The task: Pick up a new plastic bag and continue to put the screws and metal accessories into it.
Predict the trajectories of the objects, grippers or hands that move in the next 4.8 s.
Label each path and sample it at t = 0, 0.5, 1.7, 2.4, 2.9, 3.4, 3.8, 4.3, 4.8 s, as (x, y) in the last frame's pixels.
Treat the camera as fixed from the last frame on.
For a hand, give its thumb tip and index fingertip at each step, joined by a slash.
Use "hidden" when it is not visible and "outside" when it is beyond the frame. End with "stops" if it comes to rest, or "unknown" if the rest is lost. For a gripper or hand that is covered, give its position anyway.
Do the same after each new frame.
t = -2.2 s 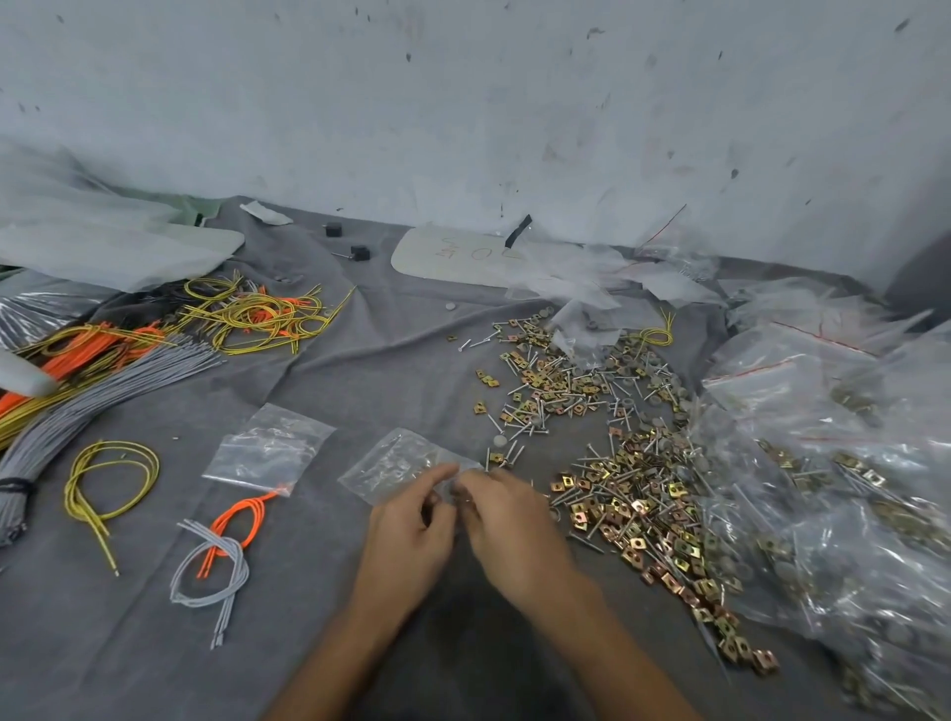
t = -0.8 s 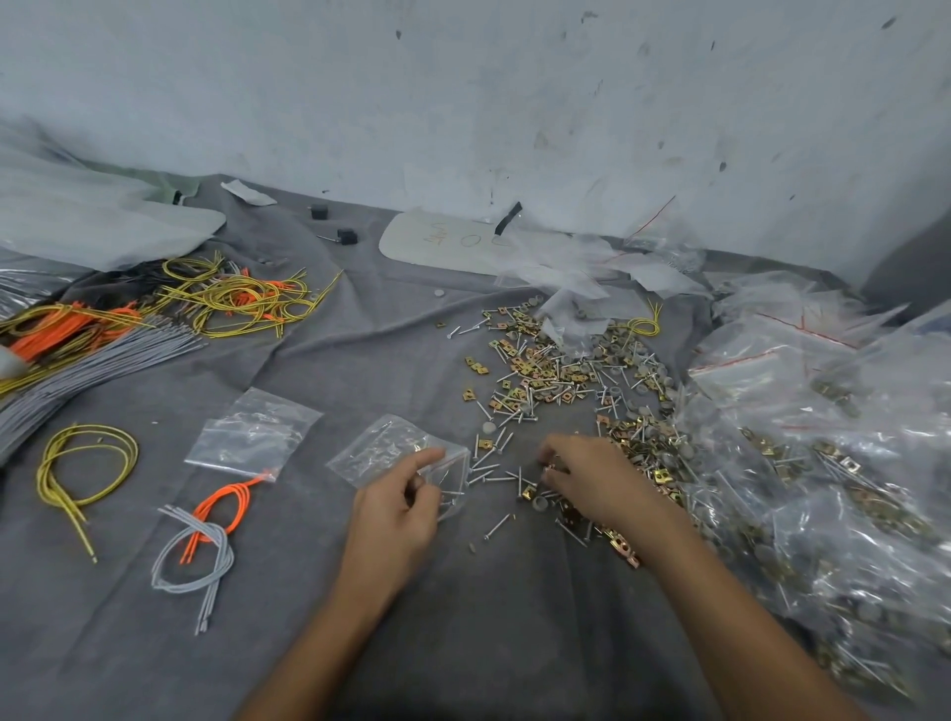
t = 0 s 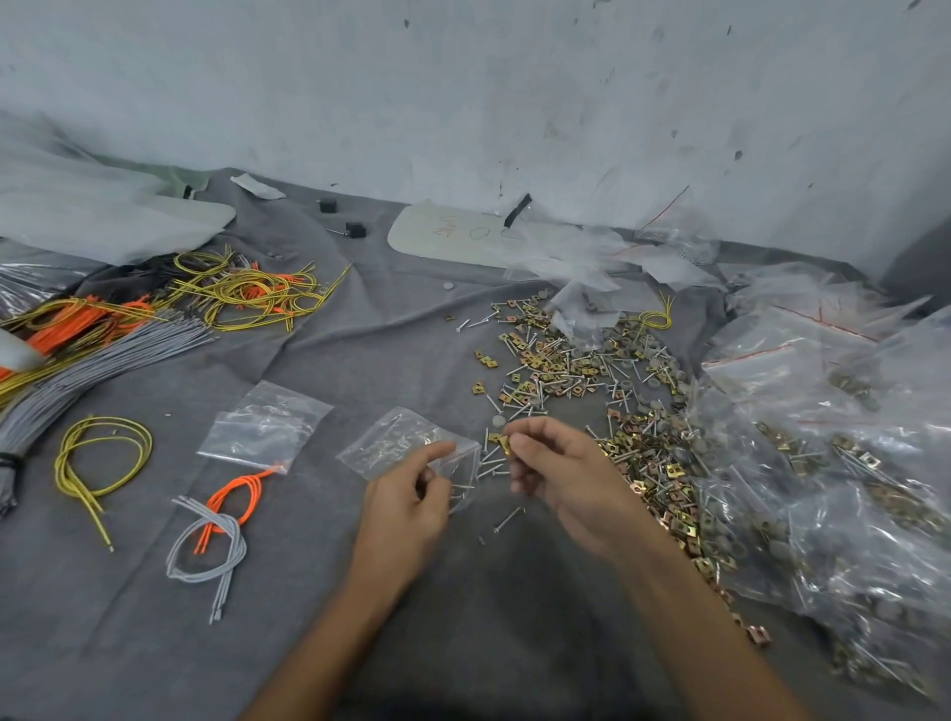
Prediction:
small brass clip: (502, 443) (465, 465) hidden hidden hidden hidden hidden hidden hidden
right hand: (512, 444)/(503, 436) (463, 470)/(460, 464) (481, 470)/(479, 458) (553, 453)/(545, 443) (460, 490)/(467, 485) (530, 479)/(542, 481) (532, 457)/(538, 473) (537, 486)/(540, 490) (569, 522)/(571, 503)

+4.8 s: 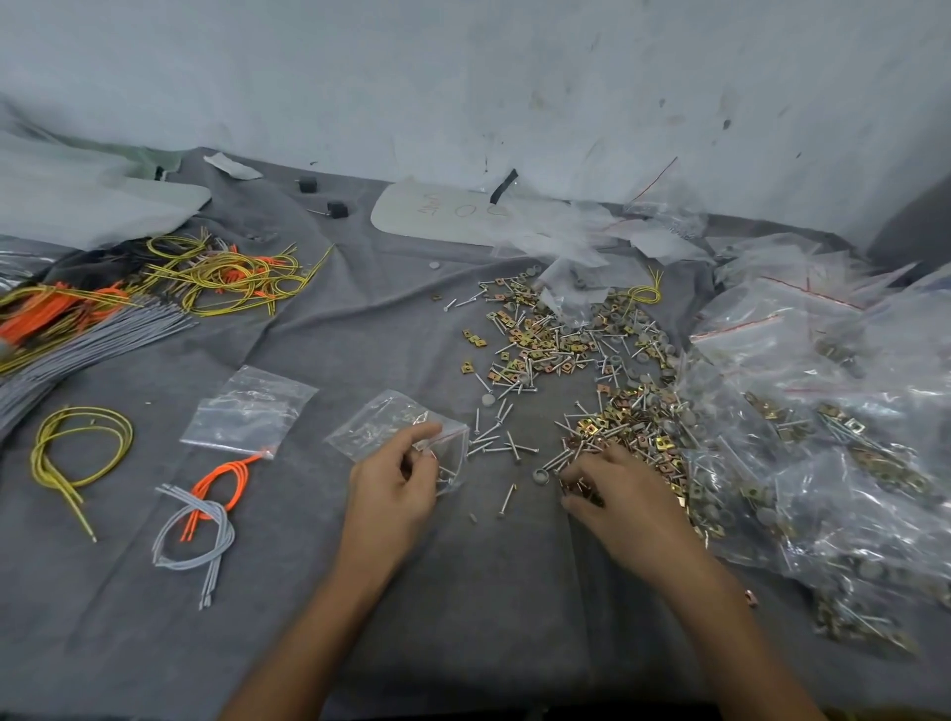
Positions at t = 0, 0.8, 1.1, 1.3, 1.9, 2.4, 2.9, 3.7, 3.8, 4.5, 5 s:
crumpled clear bag for gray caps: (571, 290) (571, 290) (571, 290) (571, 290) (571, 290) (571, 290) (571, 290) (571, 290) (571, 290) (561, 287) (517, 380)
short looped yellow wire: (645, 290) (645, 290) (645, 290) (645, 290) (645, 290) (645, 290) (645, 290) (645, 290) (645, 290) (645, 290) (593, 350)
left hand: (426, 451)/(442, 424) (426, 452)/(442, 423) (426, 452)/(443, 425) (428, 454)/(444, 425) (423, 452)/(440, 423) (424, 453)/(443, 429) (426, 454)/(441, 431) (421, 447)/(435, 423) (413, 458)/(439, 435) (407, 457)/(435, 428) (422, 445)/(435, 422)
right hand: (560, 497)/(562, 478) (577, 451)/(568, 444) (522, 466)/(508, 455) (461, 462)/(457, 456) (517, 453)/(510, 446) (493, 391)/(495, 396) (492, 397)/(495, 402) (546, 358)/(538, 356) (594, 327)/(587, 324) (573, 309)/(583, 319) (527, 399)/(539, 403)

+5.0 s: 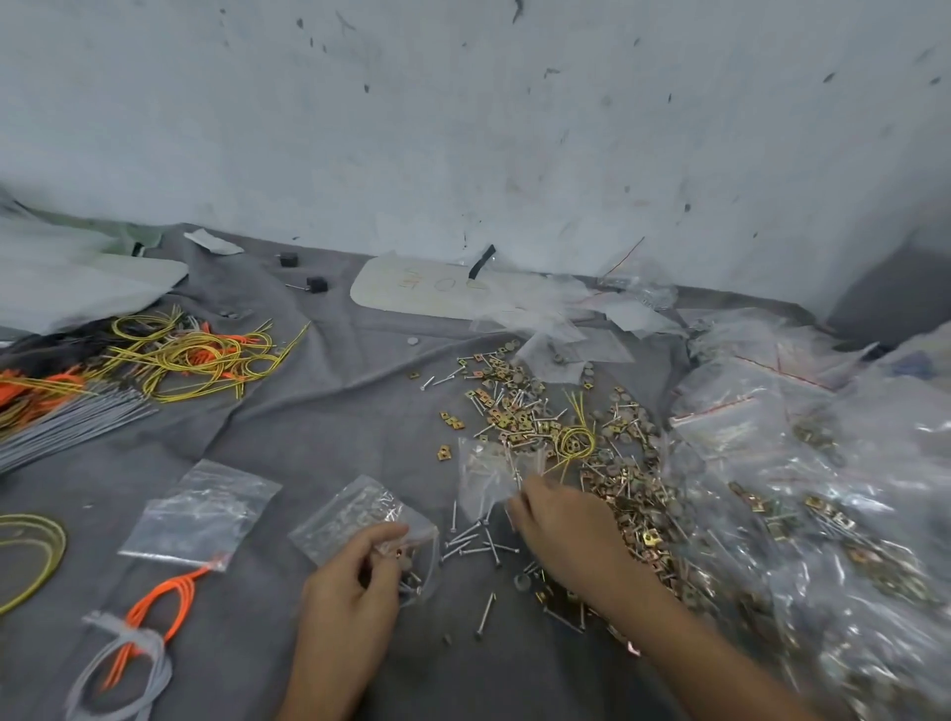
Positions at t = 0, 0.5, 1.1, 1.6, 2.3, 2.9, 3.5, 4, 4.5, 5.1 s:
crumpled clear bag for gray caps: (495, 476) (468, 478) (516, 471) (521, 478) (587, 402) stops
short looped yellow wire: (574, 439) (576, 431) (620, 360) (621, 372) stops
few gray round caps: hidden hidden hidden hidden hidden (542, 506) (456, 576) (419, 569) hidden hidden
left hand: (391, 557)/(407, 527) (391, 561)/(408, 531) (391, 556)/(411, 528) (389, 559)/(407, 526) (391, 557)/(408, 533) (391, 557)/(410, 531) (381, 557)/(400, 521) (378, 562)/(402, 529) (371, 560)/(396, 526) (385, 558)/(405, 533)
right hand: (507, 492)/(519, 494) (512, 486)/(529, 466) (620, 340)/(619, 342) (545, 466)/(550, 468) (505, 552)/(503, 522) (532, 512)/(526, 505) (436, 582)/(434, 573) (407, 580)/(420, 554) (525, 537)/(498, 524) (421, 580)/(410, 570)

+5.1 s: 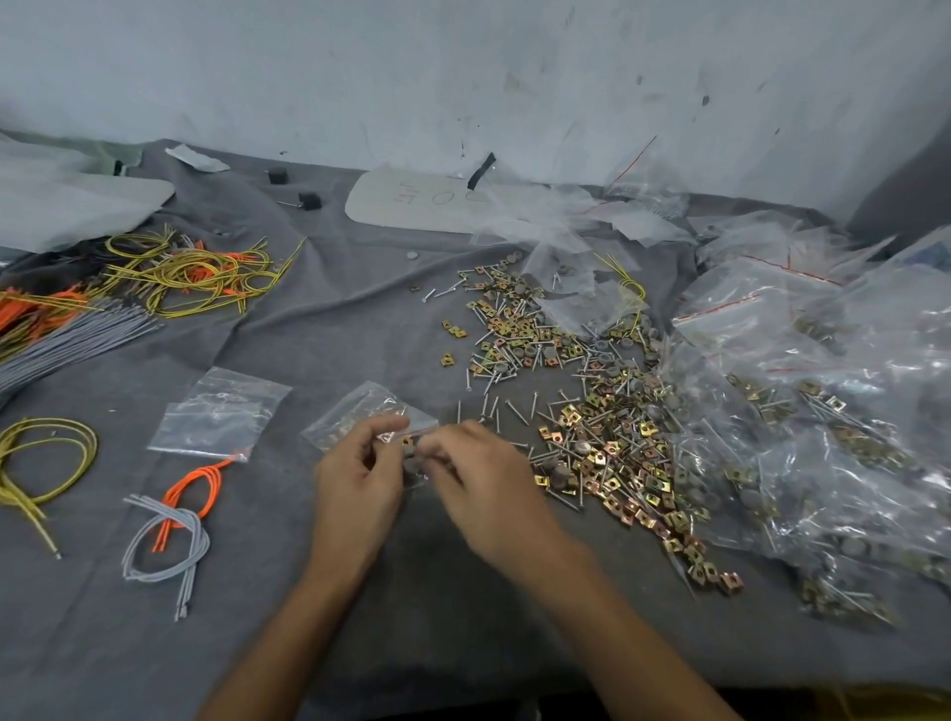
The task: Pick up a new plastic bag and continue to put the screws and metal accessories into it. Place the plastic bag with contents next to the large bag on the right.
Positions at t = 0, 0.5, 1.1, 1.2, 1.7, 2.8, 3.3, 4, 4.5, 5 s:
clear zip bag with screws and clips: (371, 428) (373, 433) (375, 434) (376, 432) (393, 455) outside outside outside (685, 601) hidden
left hand: (393, 444)/(411, 423) (393, 445)/(412, 419) (398, 447)/(417, 421) (402, 446)/(419, 421) (373, 432)/(410, 411) (555, 662)/(556, 640) outside/(532, 707) outside/(558, 682) (525, 573)/(532, 532) (268, 488)/(273, 470)
right hand: (427, 461)/(417, 454) (497, 455)/(482, 439) (557, 453)/(542, 445) (561, 449)/(546, 445) (469, 478)/(454, 413) (605, 679)/(594, 614) outside (709, 712)/(720, 715) (738, 576)/(720, 574) outside

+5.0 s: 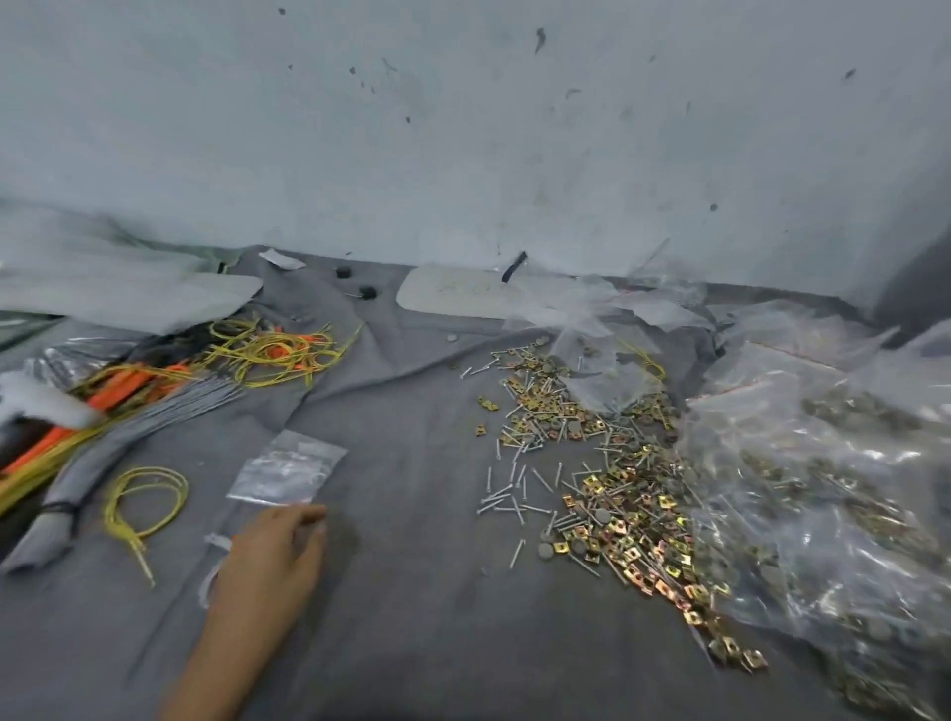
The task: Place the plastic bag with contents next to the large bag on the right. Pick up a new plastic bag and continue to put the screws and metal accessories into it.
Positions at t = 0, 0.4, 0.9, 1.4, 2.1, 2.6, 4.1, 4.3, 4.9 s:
clear zip bag: (287, 470) (301, 465) (421, 499) (435, 551) (337, 483) (411, 506) (441, 525) (430, 505) (399, 498)
few silver screws: hidden hidden hidden hidden hidden hidden hidden (512, 501) (492, 501)
left hand: (317, 538)/(322, 522) (308, 473)/(291, 498) (391, 482)/(387, 536) (411, 536)/(410, 550) (289, 512)/(305, 495) (444, 561)/(433, 554) (444, 557)/(467, 526) (424, 531)/(437, 526) (430, 528)/(445, 504)
right hand: outside (620, 484)/(599, 514) (435, 536)/(438, 502) (436, 550)/(435, 538) (457, 532)/(469, 510) (450, 545)/(444, 539) (452, 557)/(454, 515) (448, 542)/(457, 503) (507, 507)/(501, 484)

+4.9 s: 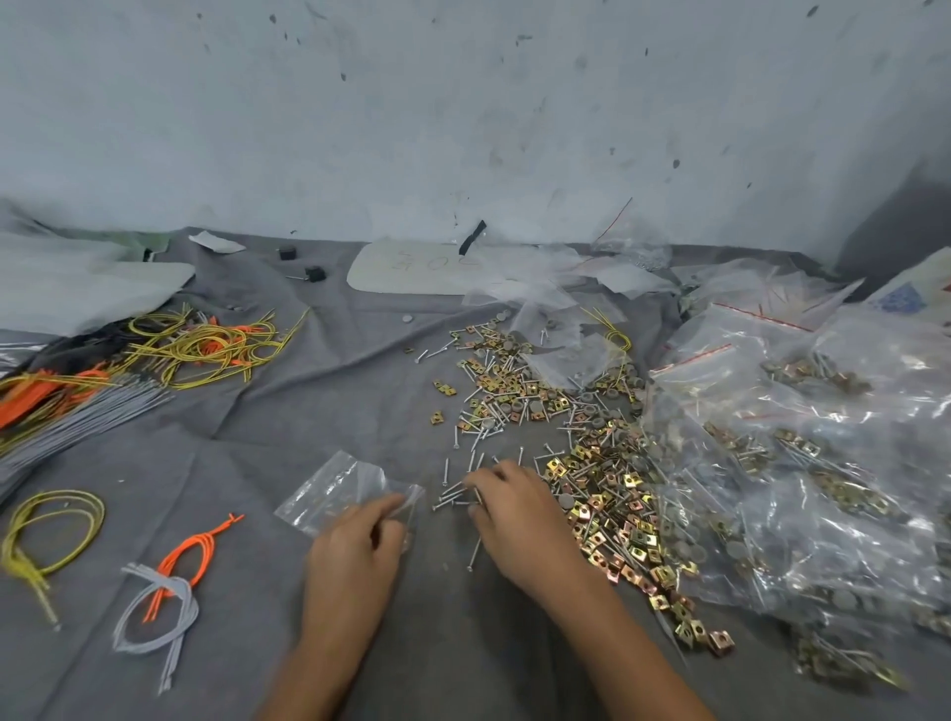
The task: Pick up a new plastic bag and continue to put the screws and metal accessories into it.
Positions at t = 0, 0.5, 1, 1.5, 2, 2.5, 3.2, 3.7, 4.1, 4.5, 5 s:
few silver screws: (452, 495) (447, 501) (442, 499) (436, 517) (425, 508) (414, 498) (391, 504) hidden hidden hidden hidden
left hand: (387, 528)/(402, 501) (384, 522)/(401, 490) (387, 523)/(397, 480) (387, 525)/(397, 481) (387, 525)/(402, 476) (375, 525)/(385, 476) stops
right hand: (469, 499)/(462, 474) (465, 497)/(453, 479) (461, 498)/(457, 498) (434, 493)/(436, 501) (408, 480)/(407, 478) (407, 497)/(405, 498) (406, 507)/(399, 496) (398, 504)/(385, 505) (426, 480)/(408, 475) (466, 490)/(465, 484) (482, 498)/(480, 491)

